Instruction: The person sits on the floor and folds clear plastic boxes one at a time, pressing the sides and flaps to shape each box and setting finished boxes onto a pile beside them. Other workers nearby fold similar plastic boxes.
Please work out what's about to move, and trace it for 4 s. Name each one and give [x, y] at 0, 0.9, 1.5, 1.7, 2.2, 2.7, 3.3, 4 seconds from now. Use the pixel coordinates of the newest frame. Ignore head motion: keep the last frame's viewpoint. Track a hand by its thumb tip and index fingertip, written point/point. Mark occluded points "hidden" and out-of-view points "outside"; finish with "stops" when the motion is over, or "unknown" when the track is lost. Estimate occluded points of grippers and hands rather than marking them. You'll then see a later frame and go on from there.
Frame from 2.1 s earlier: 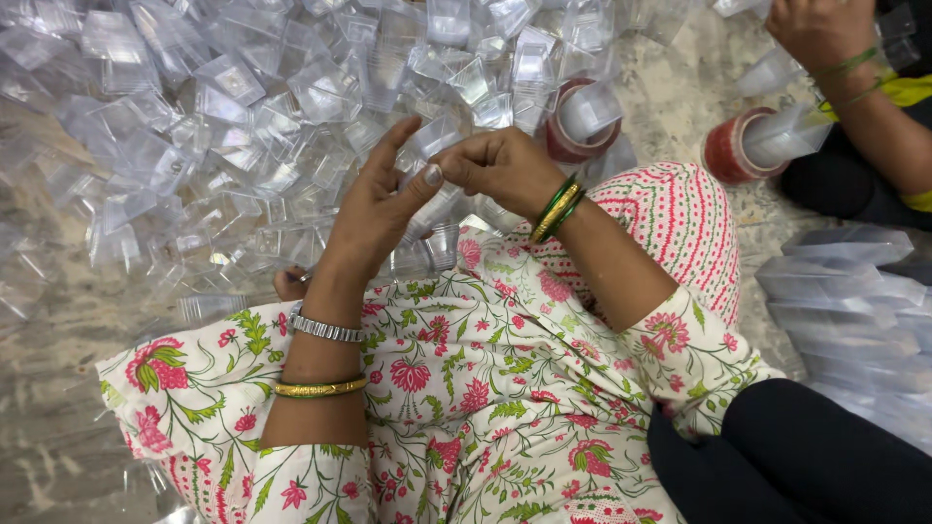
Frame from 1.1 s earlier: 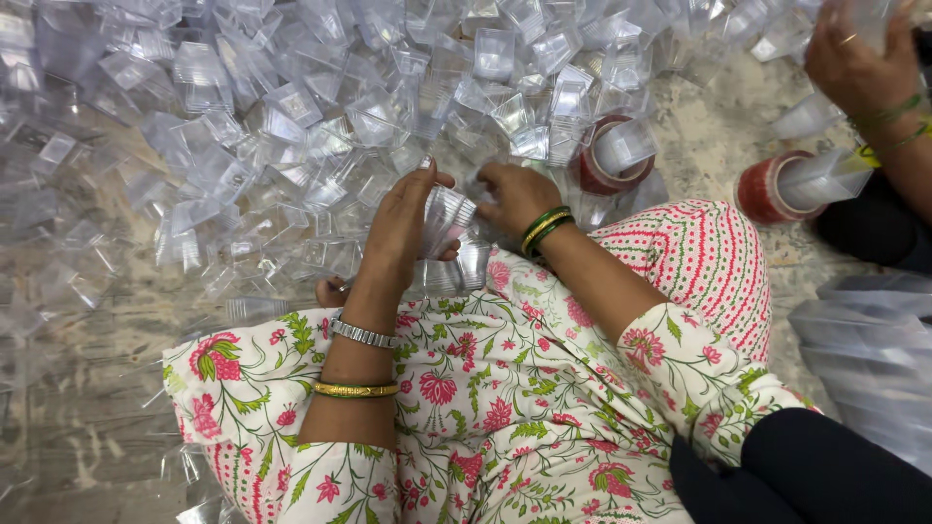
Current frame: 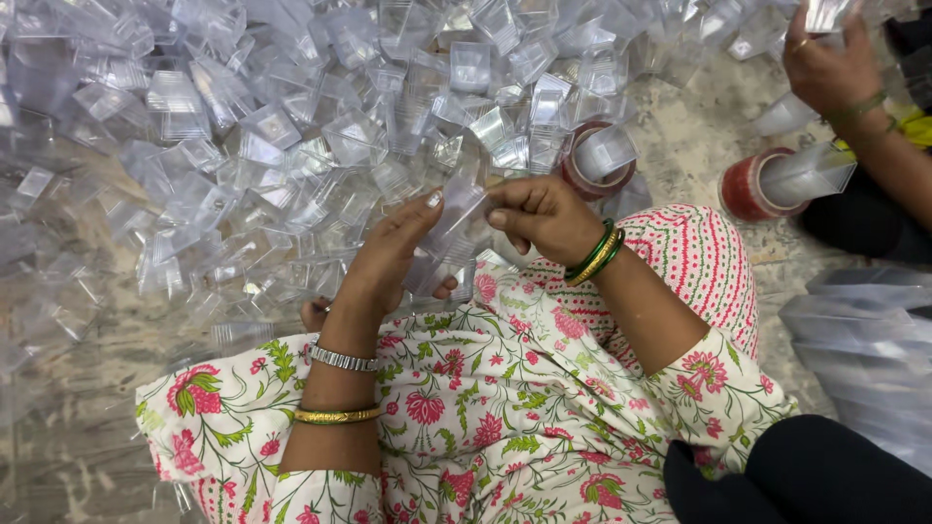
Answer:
stack of clear plastic cups: [446, 242] [445, 247] [448, 241] [448, 240] [447, 243] [449, 242] [443, 232] [385, 196]
left hand: [434, 206]/[450, 201] [438, 202]/[453, 219] [436, 204]/[451, 217] [435, 207]/[451, 213] [441, 204]/[450, 218] [440, 206]/[455, 220] [431, 199]/[448, 193] [351, 155]/[350, 153]
right hand: [494, 220]/[477, 208] [509, 208]/[489, 195] [515, 198]/[505, 187] [522, 198]/[505, 190] [617, 130]/[613, 122] [510, 217]/[495, 198] [496, 212]/[487, 200] [467, 237]/[424, 215]

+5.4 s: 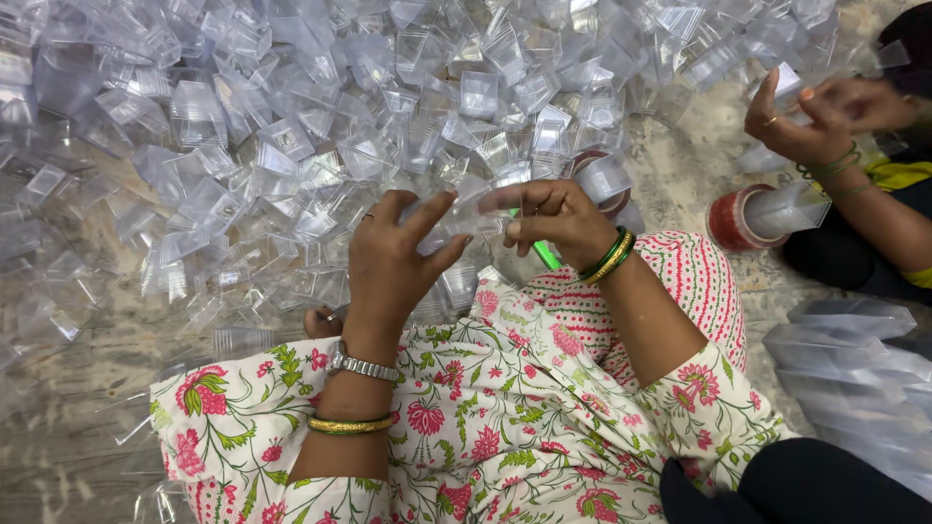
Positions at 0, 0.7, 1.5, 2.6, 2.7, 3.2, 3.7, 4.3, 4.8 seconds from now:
stack of clear plastic cups: [444, 230] [450, 223] [425, 212] [426, 244] [426, 247] [440, 255] [443, 258] [416, 216] [384, 211]
left hand: [465, 236]/[451, 192] [470, 241]/[445, 196] [454, 212]/[425, 188] [401, 195]/[427, 203] [405, 197]/[433, 201] [435, 213]/[445, 222] [433, 213]/[450, 223] [366, 174]/[407, 156] [330, 173]/[352, 163]
right hand: [512, 225]/[491, 209] [508, 222]/[497, 213] [599, 158]/[612, 161] [481, 292]/[467, 290] [474, 260]/[464, 246] [498, 233]/[491, 218] [521, 199]/[510, 192] [470, 237]/[471, 230] [447, 255]/[457, 231]

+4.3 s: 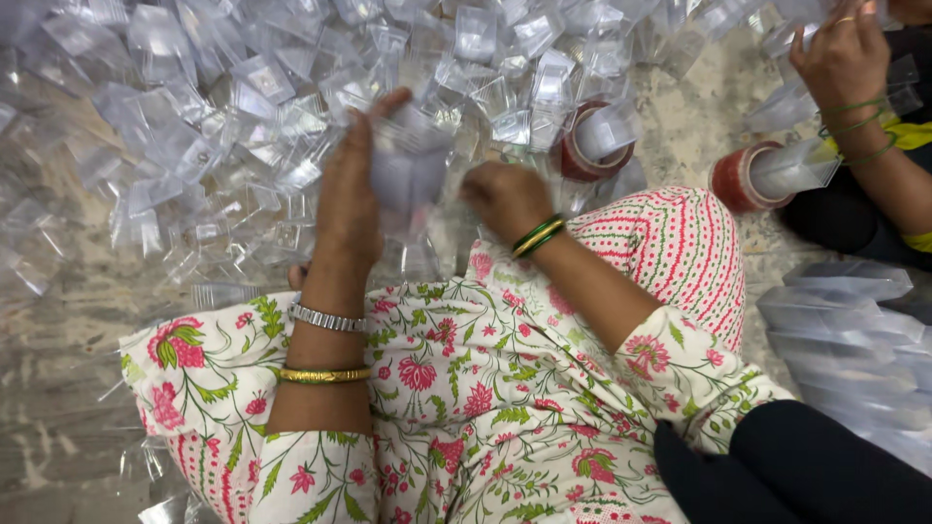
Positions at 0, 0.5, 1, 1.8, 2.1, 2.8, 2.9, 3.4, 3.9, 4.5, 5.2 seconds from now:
stack of clear plastic cups: [406, 167] [372, 162] [373, 166] [380, 167] [392, 176] [429, 214] [430, 214] [432, 211] [424, 219] [403, 193] [407, 211]
single clear plastic cup: hidden hidden hidden hidden hidden hidden hidden hidden [491, 183] [491, 183] [464, 174]
left hand: [351, 118]/[396, 101] [312, 117]/[336, 107] [318, 117]/[345, 104] [336, 115]/[354, 100] [368, 117]/[376, 117] [436, 183]/[429, 184] [437, 183]/[437, 187] [436, 175]/[443, 181] [425, 167]/[441, 168] [389, 132]/[400, 131] [399, 145]/[410, 149]
right hand: [464, 194]/[465, 187] [440, 214]/[450, 188] [445, 190]/[459, 171] [453, 206]/[427, 193] [464, 209]/[457, 198] [488, 176]/[488, 164] [492, 175]/[490, 164] [499, 173]/[492, 160] [535, 143]/[539, 132] [524, 165]/[544, 171] [479, 188]/[474, 168]

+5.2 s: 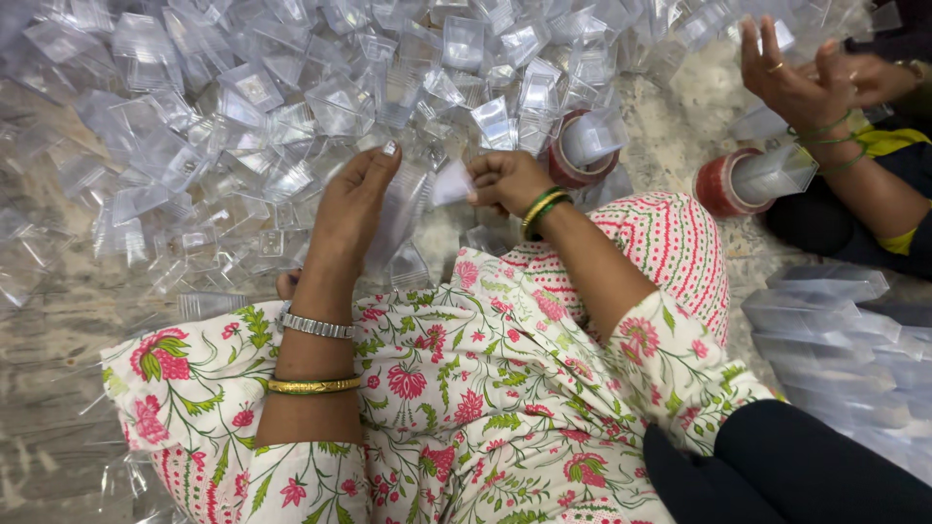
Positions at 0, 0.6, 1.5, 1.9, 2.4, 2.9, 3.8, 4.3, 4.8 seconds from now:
stack of clear plastic cups: [396, 218] [423, 219] [421, 200] [421, 219] [461, 189] [453, 190] stops
single clear plastic cup: [453, 182] [469, 154] hidden hidden hidden hidden hidden hidden hidden
left hand: [388, 154]/[399, 157] [399, 158]/[403, 176] [385, 142]/[394, 157] [388, 149]/[398, 163] [363, 139]/[421, 151] [416, 165]/[439, 182] [421, 173]/[428, 167] [427, 171]/[449, 181] [430, 172]/[448, 181]
right hand: [468, 195]/[463, 175] [496, 169]/[484, 143] [515, 171]/[506, 164] [476, 191]/[458, 181] [470, 151]/[468, 111] [495, 152]/[462, 118] [473, 174]/[477, 131] [483, 173]/[485, 120] [490, 167]/[486, 109]

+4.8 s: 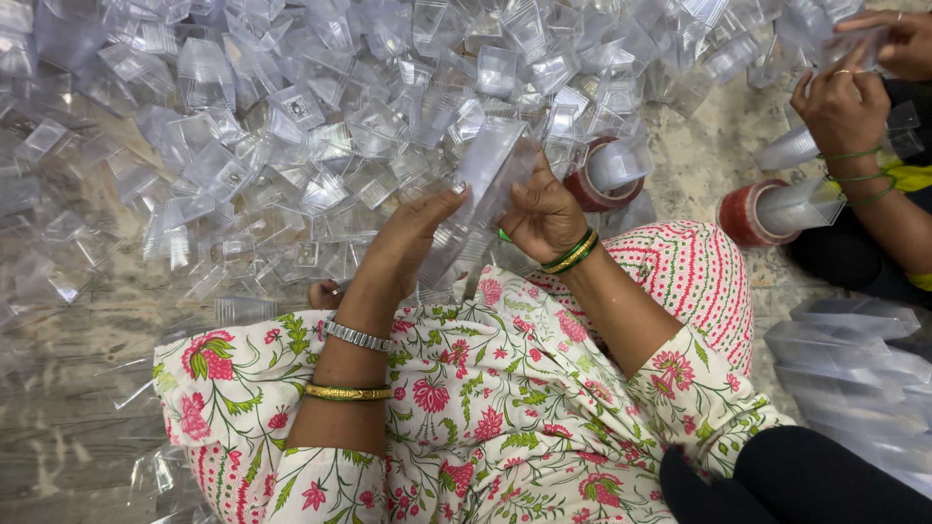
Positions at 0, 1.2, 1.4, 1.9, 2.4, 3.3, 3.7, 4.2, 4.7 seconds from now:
stack of clear plastic cups: [475, 207] [516, 158] [667, 100] [500, 176] [447, 210] [453, 206] [459, 224] [453, 215] [462, 231]
green utility knife: [505, 236] [505, 236] [505, 236] [505, 236] [511, 237] [520, 232] [526, 227] [526, 227] [518, 226]
left hand: [457, 191]/[473, 200] [455, 193]/[472, 224] [447, 183]/[466, 214] [450, 184]/[459, 205] [406, 164]/[420, 161] [413, 174]/[427, 170] [427, 178]/[444, 177] [427, 173]/[439, 172] [414, 166]/[460, 177]
right hand: [516, 189]/[514, 133] [554, 164]/[568, 122] [665, 113]/[721, 87] [521, 180]/[552, 140] [521, 267]/[518, 250] [482, 238]/[486, 227] [555, 154]/[555, 145] [472, 220]/[478, 159] [470, 216]/[466, 168]

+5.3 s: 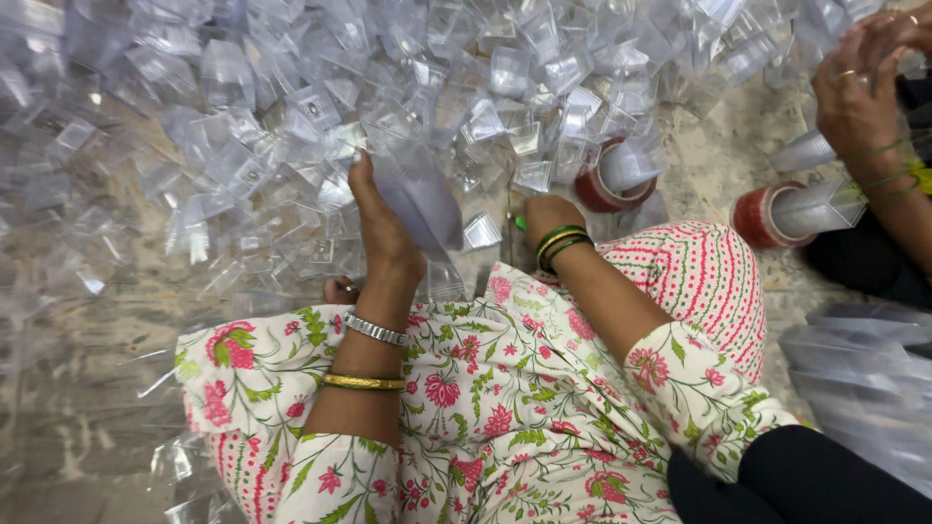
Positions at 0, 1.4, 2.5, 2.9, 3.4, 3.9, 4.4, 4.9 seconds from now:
stack of clear plastic cups: [418, 201] [432, 208] [408, 203] [411, 203] [412, 203] [454, 222] [477, 227] [485, 216]
green utility knife: [524, 226] [461, 225] [480, 237] [489, 224] [505, 202] [519, 213] hidden hidden
left hand: [355, 159]/[380, 147] [374, 184]/[415, 176] [336, 189]/[379, 165] [337, 186]/[379, 162] [333, 188]/[381, 164] [394, 155]/[477, 182] [458, 175]/[486, 184] [464, 186]/[484, 193]
right hand: [527, 227]/[533, 222] [458, 228]/[450, 197] [480, 240]/[469, 211] [487, 216]/[484, 205] [499, 205]/[495, 186] [518, 181]/[507, 156] [512, 211]/[497, 157] [536, 198]/[516, 138]

